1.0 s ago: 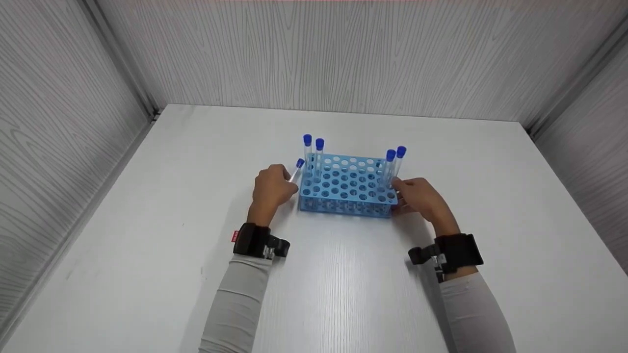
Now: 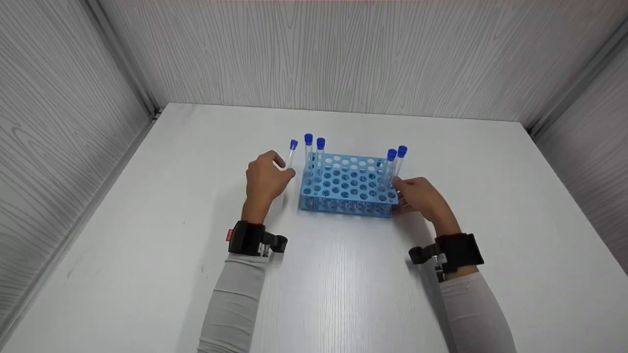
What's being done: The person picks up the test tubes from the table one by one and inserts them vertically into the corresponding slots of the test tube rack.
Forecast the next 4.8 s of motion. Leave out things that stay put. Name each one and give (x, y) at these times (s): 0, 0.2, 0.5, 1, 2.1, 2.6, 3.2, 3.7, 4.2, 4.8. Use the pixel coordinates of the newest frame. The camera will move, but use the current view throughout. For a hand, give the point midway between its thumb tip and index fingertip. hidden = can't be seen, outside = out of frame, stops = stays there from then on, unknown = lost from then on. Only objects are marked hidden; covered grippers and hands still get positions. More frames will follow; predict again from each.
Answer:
clear test tube with blue cap: (289, 164) (287, 160) (286, 155) (289, 148) (300, 144) (301, 144) (306, 151) (307, 157) (308, 163) (310, 168)
left hand: (284, 164) (284, 159) (282, 152) (284, 145) (295, 141) (295, 141) (300, 145) (302, 152) (304, 159) (303, 165)

